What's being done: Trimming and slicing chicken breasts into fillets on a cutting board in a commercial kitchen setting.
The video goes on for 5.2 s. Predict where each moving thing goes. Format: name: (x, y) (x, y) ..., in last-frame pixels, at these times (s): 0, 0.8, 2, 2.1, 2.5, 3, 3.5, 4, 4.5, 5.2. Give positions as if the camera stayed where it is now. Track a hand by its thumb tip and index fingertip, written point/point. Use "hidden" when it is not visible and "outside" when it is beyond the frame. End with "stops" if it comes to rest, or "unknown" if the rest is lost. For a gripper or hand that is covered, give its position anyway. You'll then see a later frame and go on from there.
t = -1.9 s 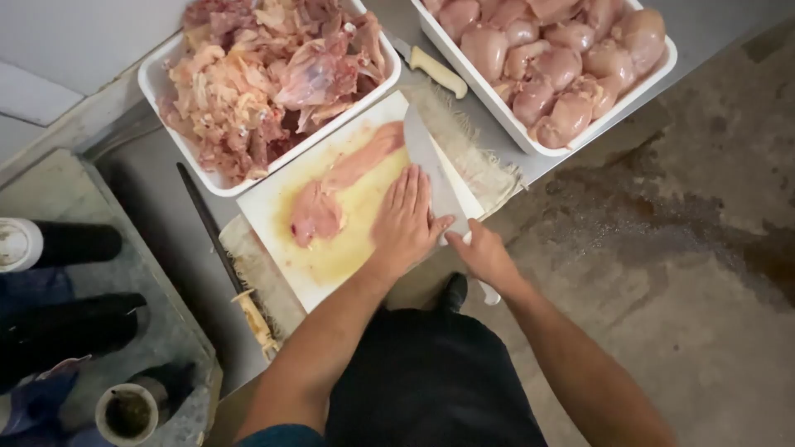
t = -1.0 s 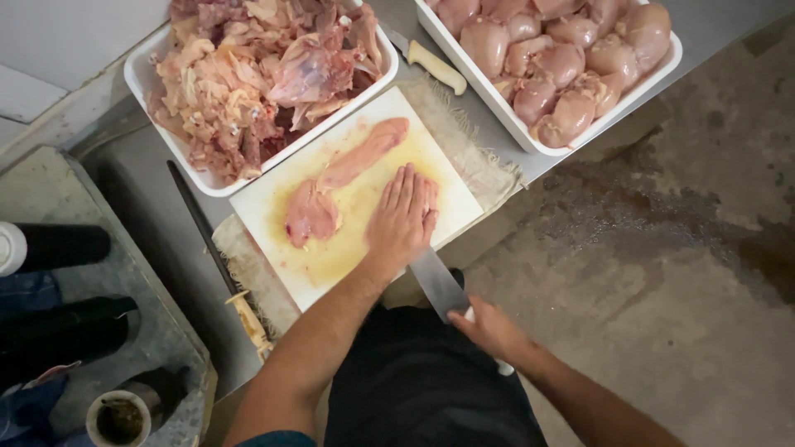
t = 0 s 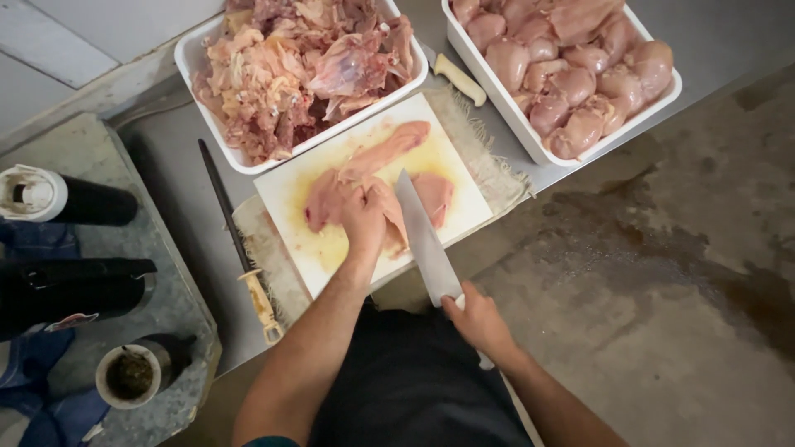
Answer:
large white-handled knife: (437, 271) (467, 334) (470, 196) (469, 189) (463, 204) (454, 236) (458, 272) (492, 288) (453, 270) (475, 321)
left hand: (375, 194)/(376, 203) (351, 181)/(349, 204) (450, 203)/(438, 174) (463, 212)/(442, 174) (473, 214)/(439, 172) (478, 217)/(441, 169) (455, 200)/(440, 170) (388, 204)/(391, 194) (384, 199)/(383, 191) (353, 191)/(351, 184)
right hand: (442, 300)/(459, 299) (483, 370)/(498, 368) (466, 218)/(474, 228) (464, 209)/(473, 222) (459, 228)/(474, 230) (448, 260)/(465, 257) (460, 301)/(479, 297) (508, 327)/(515, 326) (460, 302)/(474, 305) (487, 357)/(501, 350)

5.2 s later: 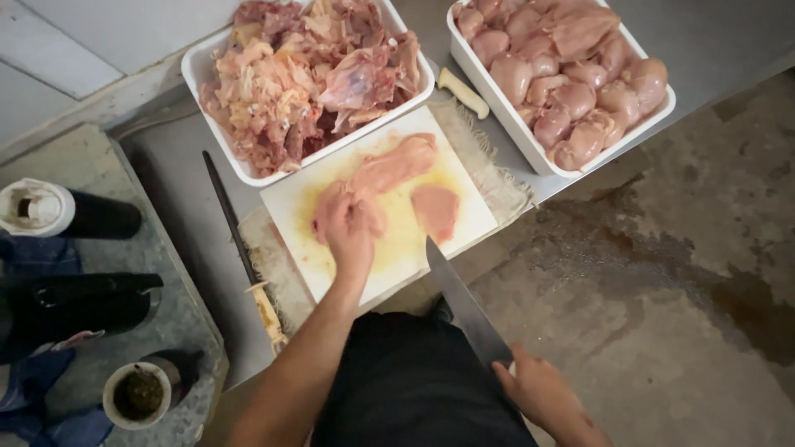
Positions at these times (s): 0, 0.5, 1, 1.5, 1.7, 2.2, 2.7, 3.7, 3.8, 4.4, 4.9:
large white-handled knife: (481, 330) (503, 324) (520, 309) (481, 243) (483, 239) (473, 258) (465, 280) (483, 286) (478, 283) (481, 302) (484, 282)
thick chicken breast piece: (436, 212) (436, 212) (455, 204) (455, 209) (455, 209) (455, 209) (455, 209) (450, 211) stops
left hand: (361, 203)/(359, 195) (431, 185)/(429, 159) (463, 198)/(450, 206) (443, 221)/(429, 214) (467, 228)/(445, 188) (474, 230)/(443, 185) (471, 233)/(438, 187) (435, 212)/(443, 191) (428, 210)/(422, 212) (423, 209)/(414, 216) (436, 223)/(437, 218)
right hand: (494, 366)/(507, 358) (512, 360)/(530, 363) (528, 352)/(534, 362) (480, 261)/(485, 273) (484, 257)/(491, 267) (472, 280)/(479, 292) (464, 304)/(474, 314) (491, 309)/(489, 308) (486, 304)/(484, 307) (490, 323)/(492, 331) (491, 304)/(495, 316)

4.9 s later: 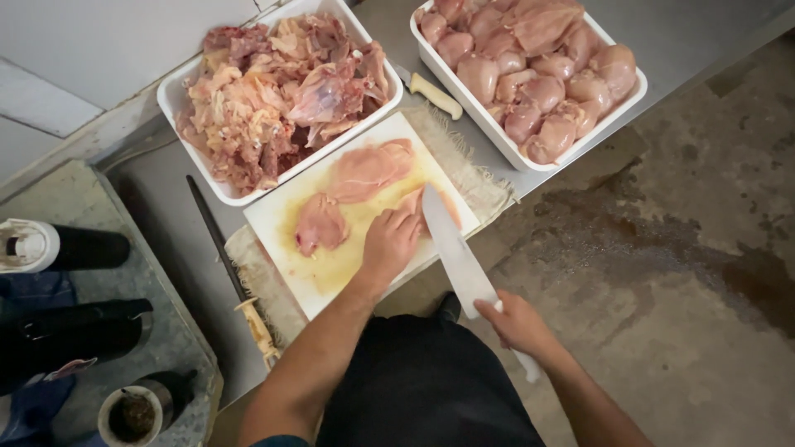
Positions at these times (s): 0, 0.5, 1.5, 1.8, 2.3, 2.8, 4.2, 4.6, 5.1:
large white-handled knife: (470, 279) (474, 301) (532, 322) (553, 318) (558, 302) (559, 291) (503, 296) (501, 306) (470, 283)
long thin chicken fillets: (371, 170) (371, 170) (391, 171) (401, 169) (430, 178) (569, 23) (558, 34) stops
small chicken piece with red spot: (320, 223) (320, 223) (320, 223) (320, 223) (320, 223) (320, 223) (334, 215) (372, 210) (380, 209)
left hand: (418, 225)/(418, 219) (408, 218)/(404, 227) (384, 167)/(372, 155) (409, 171)/(404, 152) (450, 165)/(434, 159) outside (343, 229)/(332, 217) (360, 188)/(357, 174) (376, 208)/(373, 190)
right hand: (477, 301)/(484, 312) (483, 323)/(488, 329) (547, 353)/(553, 352) (568, 352)/(570, 351) (569, 339)/(575, 338) (564, 336)/(567, 337) (511, 330)/(521, 342) (506, 345)/(516, 365) (483, 325)/(493, 328)

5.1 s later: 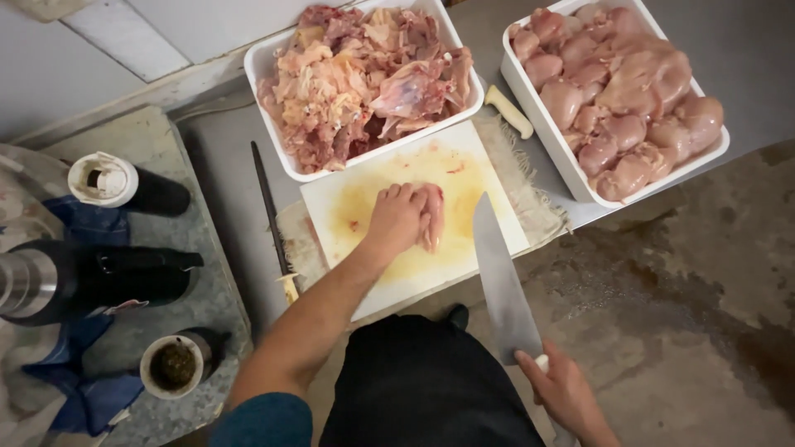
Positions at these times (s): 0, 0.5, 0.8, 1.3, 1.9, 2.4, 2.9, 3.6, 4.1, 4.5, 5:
large white-handled knife: (511, 308) (458, 260) (444, 253) (438, 251) (455, 300) (480, 357) (490, 313) (581, 377) (582, 326) (555, 329) (550, 306)
small chicken piece with red spot: (430, 216) (422, 225) (424, 225) (425, 221) (425, 222) (426, 219) (429, 219) (427, 218) (425, 217) (436, 230) (471, 204)
left hand: (428, 214)/(427, 196) (418, 219)/(421, 206) (417, 218)/(420, 204) (415, 217)/(421, 205) (413, 215)/(416, 208) (405, 215)/(405, 217) (399, 215)/(393, 212) (617, 74)/(612, 77) (426, 206)/(424, 201) (435, 235)/(430, 218) (462, 210)/(455, 201)
right hand: (519, 353)/(526, 356) (468, 302)/(473, 258) (458, 297)/(459, 252) (455, 301)/(454, 255) (469, 356)/(474, 306) (497, 414)/(499, 356) (505, 367)/(515, 317) (583, 437)/(607, 401) (599, 382)/(608, 337) (567, 385)/(577, 339) (559, 358)/(576, 316)

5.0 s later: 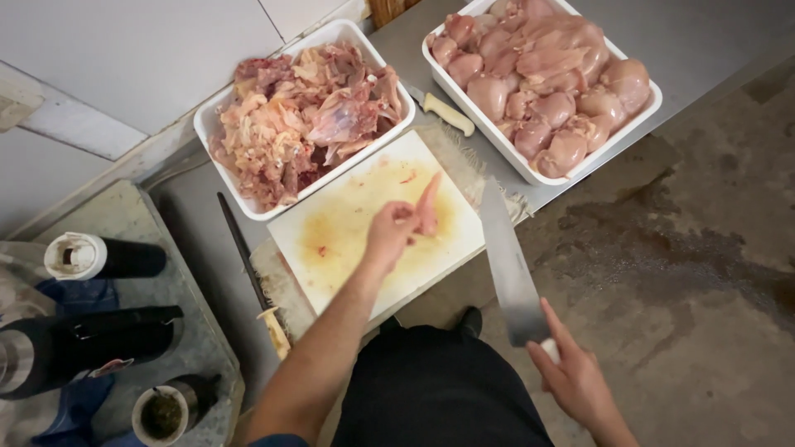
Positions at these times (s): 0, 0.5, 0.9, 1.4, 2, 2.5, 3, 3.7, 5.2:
large white-handled knife: (517, 292) (457, 233) (453, 228) (454, 242) (456, 264) (462, 280) (469, 297) (492, 316) (458, 248)
small chicken piece with red spot: (426, 209) (426, 216) (424, 212) (424, 212) (424, 212) (424, 212) (424, 212) (424, 225) (418, 224)
left hand: (416, 217)/(410, 209) (429, 250)/(434, 240) (455, 235)/(428, 199) (462, 242)/(426, 203) (464, 244)/(424, 203) (465, 242)/(423, 203) (449, 235)/(420, 205) (412, 228)/(423, 219) (415, 222)/(417, 203)
right hand: (532, 343)/(545, 297) (466, 265)/(474, 231) (459, 255)/(465, 224) (464, 272)/(468, 239) (468, 297)/(471, 260) (480, 314)/(479, 274) (492, 330)/(485, 289) (517, 353)/(514, 309) (461, 275)/(470, 240)

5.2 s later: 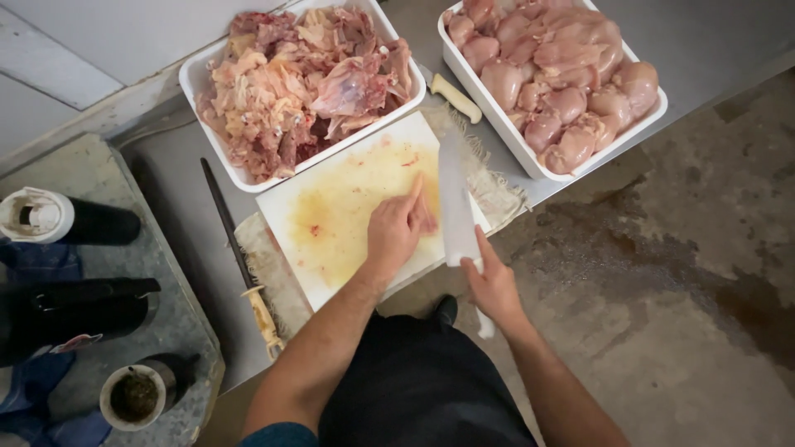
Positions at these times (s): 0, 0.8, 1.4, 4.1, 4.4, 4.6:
large white-handled knife: (461, 236) (454, 269) (508, 325) hidden hidden (569, 299)
plump raw chicken piece: hidden hidden hidden outside (477, 79) (453, 156)
left hand: (418, 206)/(422, 186) (408, 212)/(404, 195) (413, 224)/(401, 208) (486, 1)/outside (454, 76)/(460, 52) (427, 145)/(456, 146)
right hand: (463, 263)/(473, 229) (468, 299)/(470, 263) (537, 368)/(527, 325) unknown

